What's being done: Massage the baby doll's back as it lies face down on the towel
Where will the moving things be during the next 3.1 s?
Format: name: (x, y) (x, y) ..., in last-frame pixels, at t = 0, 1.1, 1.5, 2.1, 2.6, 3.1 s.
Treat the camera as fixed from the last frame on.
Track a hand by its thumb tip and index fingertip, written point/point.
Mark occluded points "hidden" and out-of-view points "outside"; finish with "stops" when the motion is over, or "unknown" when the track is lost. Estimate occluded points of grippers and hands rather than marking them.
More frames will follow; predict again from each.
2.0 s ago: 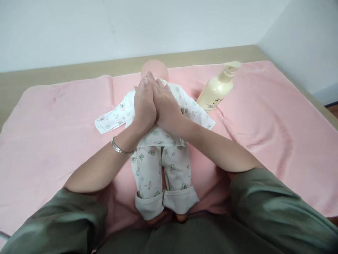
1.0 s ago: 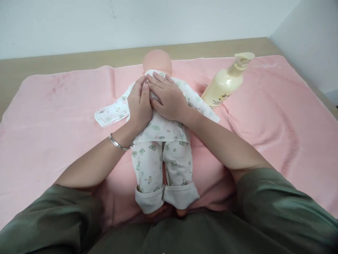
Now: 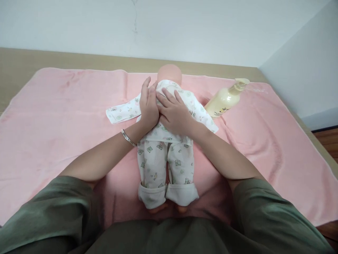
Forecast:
left hand: (153, 84)/(153, 77) (155, 88)/(161, 87) (156, 90)/(162, 87) (162, 94)/(162, 88) (166, 97)/(167, 90) (173, 99)/(170, 99)
right hand: (162, 112)/(152, 101) (162, 112)/(161, 95) (165, 104)/(164, 86) (167, 100)/(173, 86) (169, 95)/(173, 86) (171, 93)/(171, 91)

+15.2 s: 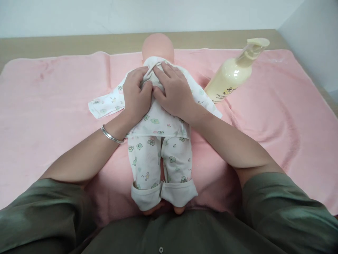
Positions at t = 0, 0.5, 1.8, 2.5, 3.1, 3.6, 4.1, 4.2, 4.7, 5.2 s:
left hand: (152, 81)/(151, 70) (151, 83)/(151, 71) (144, 75)/(145, 69) (147, 83)/(147, 70) (151, 84)/(150, 69) (150, 84)/(154, 72) (148, 84)/(157, 79) (148, 85)/(152, 72) (148, 85)/(155, 77) (147, 86)/(151, 70)
right hand: (152, 82)/(149, 65) (155, 84)/(150, 66) (154, 93)/(151, 74) (156, 87)/(157, 66) (157, 86)/(158, 65) (159, 83)/(161, 61) (158, 82)/(161, 66) (159, 82)/(161, 66) (157, 86)/(157, 67) (155, 87)/(157, 71)

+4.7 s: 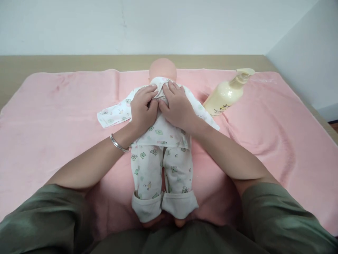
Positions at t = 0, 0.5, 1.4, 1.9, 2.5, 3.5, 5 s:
left hand: (152, 99)/(159, 93) (152, 100)/(156, 87) stops

